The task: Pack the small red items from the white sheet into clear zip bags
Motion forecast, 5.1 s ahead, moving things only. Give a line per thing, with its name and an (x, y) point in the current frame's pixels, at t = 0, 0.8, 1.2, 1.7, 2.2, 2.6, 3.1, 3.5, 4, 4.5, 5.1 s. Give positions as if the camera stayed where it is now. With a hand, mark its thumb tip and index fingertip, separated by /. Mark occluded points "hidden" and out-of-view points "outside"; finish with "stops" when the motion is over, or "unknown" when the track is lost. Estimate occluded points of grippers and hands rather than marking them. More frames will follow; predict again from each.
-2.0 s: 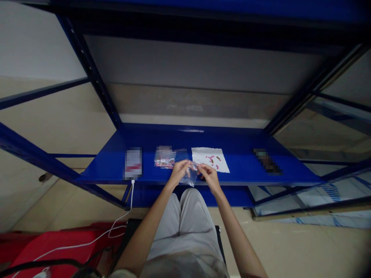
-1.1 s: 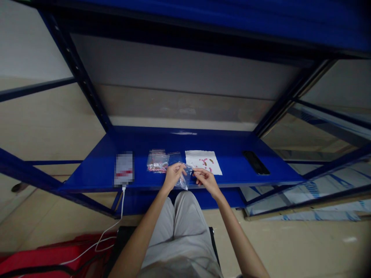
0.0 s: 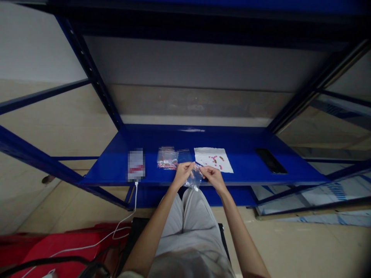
clear zip bag: (195, 177) (194, 176) (194, 162) (185, 158) (184, 154) stops
clear zip bag: (168, 158) (168, 158) (168, 158) (167, 157) (188, 163) (196, 166) (198, 167) (201, 171) stops
left hand: (195, 163)/(198, 170) (194, 162)/(196, 170) (181, 165)/(183, 162) (174, 160)/(169, 153) (187, 170)/(191, 161) (197, 164)/(197, 167) (200, 164)/(196, 173) (198, 164)/(197, 171) (201, 165)/(197, 174) (198, 164)/(199, 170) (200, 166)/(201, 171)
right hand: (201, 169)/(200, 172) (198, 173)/(199, 168) (199, 159)/(198, 159) (191, 157)/(193, 149) (200, 164)/(196, 164) (204, 167)/(201, 166) (200, 170)/(200, 170) (203, 169)/(199, 169) (201, 170)/(199, 170) (201, 171)/(198, 172) (203, 168)/(199, 170)

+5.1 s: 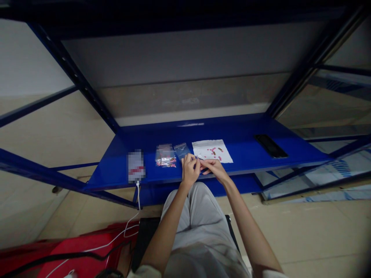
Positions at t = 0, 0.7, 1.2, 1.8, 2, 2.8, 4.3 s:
clear zip bag: (198, 164) (199, 165) (199, 165) (199, 165) (198, 165) (199, 171) (211, 208)
left hand: (198, 160)/(200, 165) (201, 165)/(198, 170) (200, 161)/(198, 168) (199, 160)/(198, 165) (198, 159)/(199, 164) (199, 173)/(198, 176) (204, 209)/(204, 218)
right hand: (201, 162)/(198, 164) (202, 162)/(199, 163) (199, 164)/(198, 164) (200, 164)/(197, 163) (200, 164)/(197, 163) (203, 174)/(202, 174) (216, 204)/(213, 190)

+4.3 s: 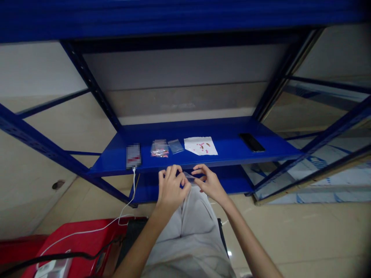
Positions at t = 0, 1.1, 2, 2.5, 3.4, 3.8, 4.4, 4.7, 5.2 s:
clear zip bag: (190, 179) (204, 144) (205, 143) (205, 141) (206, 141) (206, 141) (206, 138) (207, 140) (201, 143)
left hand: (185, 180)/(184, 186) (199, 145)/(197, 148) (201, 147)/(198, 147) (200, 145)/(198, 146) (199, 145)/(198, 145) (199, 145)/(198, 146) (200, 145)/(199, 147) (200, 144)/(198, 146) (198, 146)/(200, 139)
right hand: (196, 180)/(194, 170) (208, 142)/(211, 139) (212, 141)/(214, 141) (211, 142)/(214, 139) (210, 142)/(213, 139) (209, 143)/(211, 140) (205, 145)/(205, 144) (208, 143)/(208, 143) (206, 144)/(207, 140)

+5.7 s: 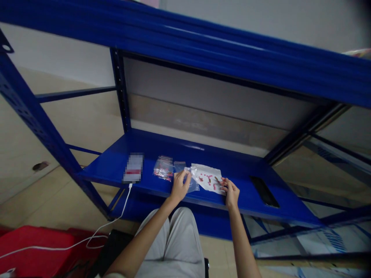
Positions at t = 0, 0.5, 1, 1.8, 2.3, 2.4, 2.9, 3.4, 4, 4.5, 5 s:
clear zip bag: (191, 180) (179, 175) (186, 183) (187, 185) (187, 185) (187, 186) (187, 187) (187, 187) (187, 187) (188, 186) (186, 182)
left hand: (190, 175)/(192, 177) (181, 175)/(183, 176) (187, 175)/(189, 173) (186, 173)/(189, 175) (186, 174)/(189, 177) (186, 174)/(188, 176) (188, 177)/(188, 178) (188, 177)/(188, 178) (188, 176)/(187, 179) (187, 174)/(189, 176) (183, 171)/(186, 173)
right hand: (226, 179)/(221, 179) (224, 178)/(220, 179) (194, 177)/(193, 175) (193, 178)/(190, 178) (194, 178)/(192, 181) (193, 177)/(191, 181) (192, 179)/(190, 179) (190, 180)/(190, 180) (190, 179)/(189, 180) (193, 178)/(190, 177) (189, 180)/(188, 176)

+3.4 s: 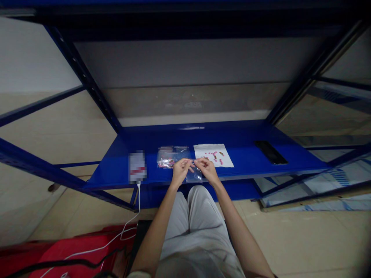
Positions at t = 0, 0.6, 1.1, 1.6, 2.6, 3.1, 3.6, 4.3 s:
clear zip bag: (194, 171) (193, 170) (195, 169) (191, 166) (192, 160) (187, 157) (182, 155) (183, 150)
clear zip bag: (166, 158) (166, 158) (166, 158) (166, 158) (166, 158) (166, 158) (166, 156) (187, 160)
left hand: (192, 161)/(192, 162) (191, 160)/(192, 163) (190, 159)/(193, 160) (186, 157)/(189, 157) (187, 166)/(185, 154) (174, 162)/(173, 153) (172, 162)/(170, 156) (187, 167)/(192, 163)
right hand: (195, 163)/(195, 163) (195, 162)/(195, 163) (198, 161)/(194, 160) (194, 164)/(192, 160) (199, 160)/(200, 159) (193, 158)/(193, 152) (188, 158)/(188, 155) (199, 153)/(191, 159)

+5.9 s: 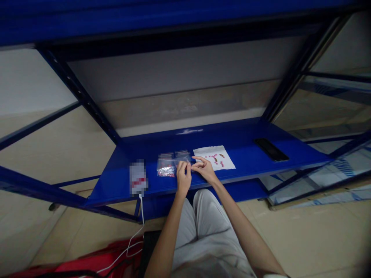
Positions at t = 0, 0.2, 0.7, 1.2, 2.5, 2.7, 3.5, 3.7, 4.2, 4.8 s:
clear zip bag: (187, 165) (187, 165) (188, 165) (188, 165) (189, 166) (190, 166) (194, 160) (200, 160) (222, 152) (220, 152)
left hand: (189, 164)/(191, 170) (189, 163)/(191, 169) (190, 164)/(192, 169) (191, 164)/(193, 169) (189, 168)/(191, 173) (190, 170)/(193, 175) (190, 159)/(195, 162) (194, 160)/(199, 162) (216, 158)/(215, 158) (215, 160)/(212, 158)
right hand: (192, 167)/(192, 158) (192, 166)/(191, 158) (192, 165)/(192, 158) (193, 164)/(199, 160) (191, 165)/(190, 164) (191, 166)/(190, 161) (204, 157)/(193, 163) (209, 158)/(203, 159) (231, 151)/(227, 152) (230, 152)/(225, 153)

